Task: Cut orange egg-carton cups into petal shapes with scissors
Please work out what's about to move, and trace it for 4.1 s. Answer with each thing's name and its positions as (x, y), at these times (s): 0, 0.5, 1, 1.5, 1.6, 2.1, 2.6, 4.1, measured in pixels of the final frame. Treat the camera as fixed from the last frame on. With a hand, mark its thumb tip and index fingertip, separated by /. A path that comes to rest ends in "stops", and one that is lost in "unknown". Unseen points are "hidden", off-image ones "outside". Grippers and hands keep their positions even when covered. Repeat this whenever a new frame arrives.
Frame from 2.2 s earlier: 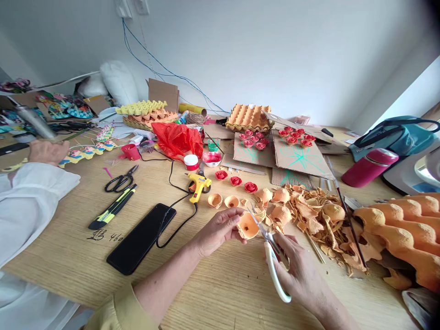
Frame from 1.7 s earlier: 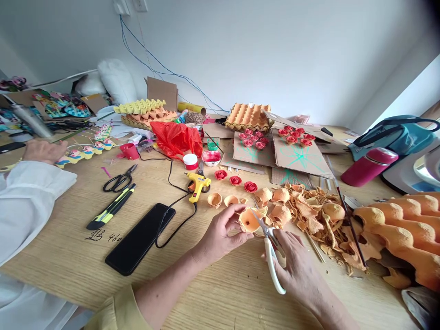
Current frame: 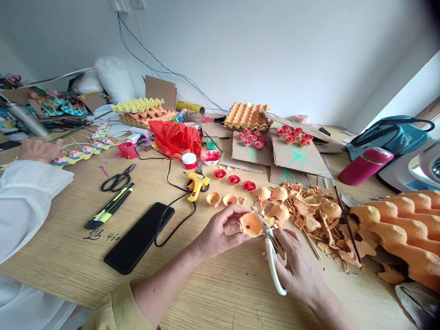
left hand: (252, 239)/(251, 216) (245, 224)/(246, 209) (247, 228)/(250, 215) (245, 223)/(245, 214) (243, 220)/(243, 213) (248, 224)/(248, 219) (248, 231)/(249, 212) (243, 220)/(250, 218)

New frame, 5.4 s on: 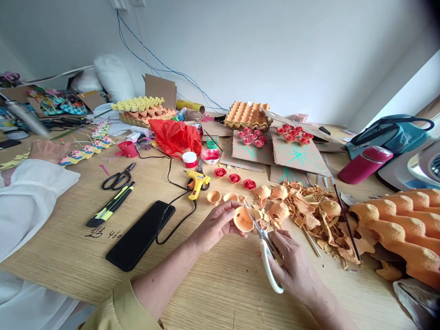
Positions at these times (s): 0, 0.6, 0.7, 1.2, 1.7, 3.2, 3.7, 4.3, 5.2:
orange egg-carton cup: (243, 219) (249, 222) (249, 221) (241, 216) (246, 221) (244, 218) (238, 211) (242, 214) (232, 197)
left hand: (237, 211)/(246, 210) (247, 232)/(245, 217) (246, 230)/(246, 216) (237, 210)/(243, 209) (245, 230)/(245, 216) (243, 228)/(243, 214) (232, 209)/(239, 203) (240, 225)/(240, 208) (236, 208)/(228, 196)

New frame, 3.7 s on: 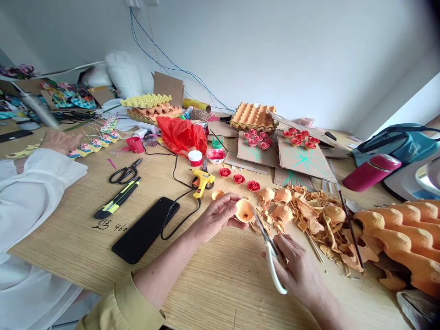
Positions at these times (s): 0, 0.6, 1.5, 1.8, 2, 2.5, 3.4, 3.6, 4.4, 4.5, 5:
orange egg-carton cup: (244, 211) (248, 215) (238, 197) (248, 211) (249, 214) (253, 221) (247, 215) (249, 224) (248, 219) (248, 220) (249, 226)
left hand: (238, 209)/(245, 203) (246, 225)/(246, 208) (242, 208)/(234, 195) (250, 218)/(244, 206) (252, 224)/(248, 213) (254, 229)/(252, 217) (242, 211)/(246, 208) (246, 219)/(249, 217) (244, 221)/(247, 211) (246, 225)/(248, 213) (248, 226)/(252, 219)
right hand: (265, 250)/(279, 263) (266, 248)/(277, 257) (262, 249)/(274, 262) (265, 246)/(274, 259) (266, 246)/(275, 255) (268, 251)/(275, 254) (267, 248)/(280, 260) (265, 251)/(276, 257) (269, 250)/(280, 260) (269, 250)/(280, 260) (268, 252)/(283, 263)

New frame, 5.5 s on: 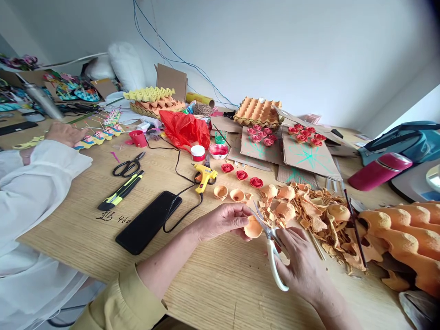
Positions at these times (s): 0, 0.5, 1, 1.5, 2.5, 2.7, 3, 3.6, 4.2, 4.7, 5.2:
white-handled scissors: (273, 244) (281, 233) (282, 240) (275, 245) (283, 235) (278, 236) (272, 240) (281, 231) (277, 235) (269, 238) (276, 235)
orange egg-carton cup: (252, 226) (251, 216) (253, 217) (250, 221) (251, 214) (246, 208) (242, 207) (208, 180) (230, 201) (241, 210) (249, 211)
left hand: (253, 223)/(257, 221) (249, 218)/(258, 204) (249, 219)/(259, 207) (244, 212)/(253, 212) (251, 224)/(258, 205) (253, 222)/(251, 198) (255, 221)/(246, 201) (222, 182)/(215, 174) (245, 207)/(237, 199) (253, 222)/(250, 204) (248, 210)/(256, 206)
right hand: (267, 248)/(281, 256) (276, 238)/(289, 250) (275, 241)/(282, 252) (272, 250)/(283, 259) (278, 240)/(288, 252) (274, 242)/(282, 250) (267, 245)/(274, 251) (277, 240)/(282, 243) (273, 241)/(281, 251) (265, 244)/(272, 249) (273, 241)/(282, 252)

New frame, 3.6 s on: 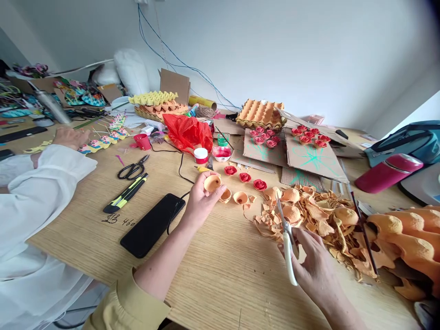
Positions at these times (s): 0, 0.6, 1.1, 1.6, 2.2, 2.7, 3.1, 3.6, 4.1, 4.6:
white-handled scissors: (287, 235) (283, 239) (274, 242) (281, 239) (276, 241) (276, 244) (276, 244) (277, 243) (358, 127) (285, 228)
orange egg-carton cup: (212, 183) (234, 204) (245, 213) (254, 214) (253, 221) (253, 222) (254, 223) (252, 218) (250, 216) (248, 213)
left hand: (226, 185)/(218, 177) (249, 210)/(241, 202) (257, 226)/(254, 207) (252, 213)/(260, 209) (250, 210)/(258, 229) (252, 214)/(255, 227) (252, 214)/(256, 229) (250, 212)/(252, 225) (249, 210)/(250, 218) (247, 212)/(256, 205)
right hand: (282, 244)/(288, 248) (278, 245)/(287, 256) (270, 248)/(278, 254) (278, 245)/(288, 257) (274, 247)/(280, 244) (275, 251)/(286, 255) (274, 250)/(283, 252) (273, 251)/(284, 259) (358, 104)/(333, 133) (278, 235)/(278, 243)

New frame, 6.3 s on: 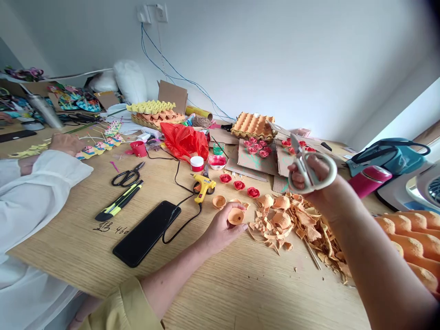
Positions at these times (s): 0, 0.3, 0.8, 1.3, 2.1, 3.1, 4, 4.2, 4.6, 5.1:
white-handled scissors: (306, 167) (297, 128) (278, 201) (274, 231) (260, 241) (262, 239) (266, 238) stops
left hand: (250, 224)/(245, 212) (251, 225)/(246, 212) (251, 227)/(247, 210) (249, 226)/(248, 209) (250, 232)/(248, 200) (247, 230)/(246, 199) (249, 225)/(249, 207) (250, 225)/(249, 207) (247, 228)/(249, 206) (243, 224)/(248, 203)
right hand: (306, 152)/(300, 157) (292, 126)/(284, 133) (268, 201)/(267, 212) (266, 236)/(265, 244) (257, 247)/(265, 251) (260, 243)/(272, 256) (261, 243)/(266, 255) (261, 243)/(264, 254) (260, 243)/(266, 257) (261, 243)/(267, 257)

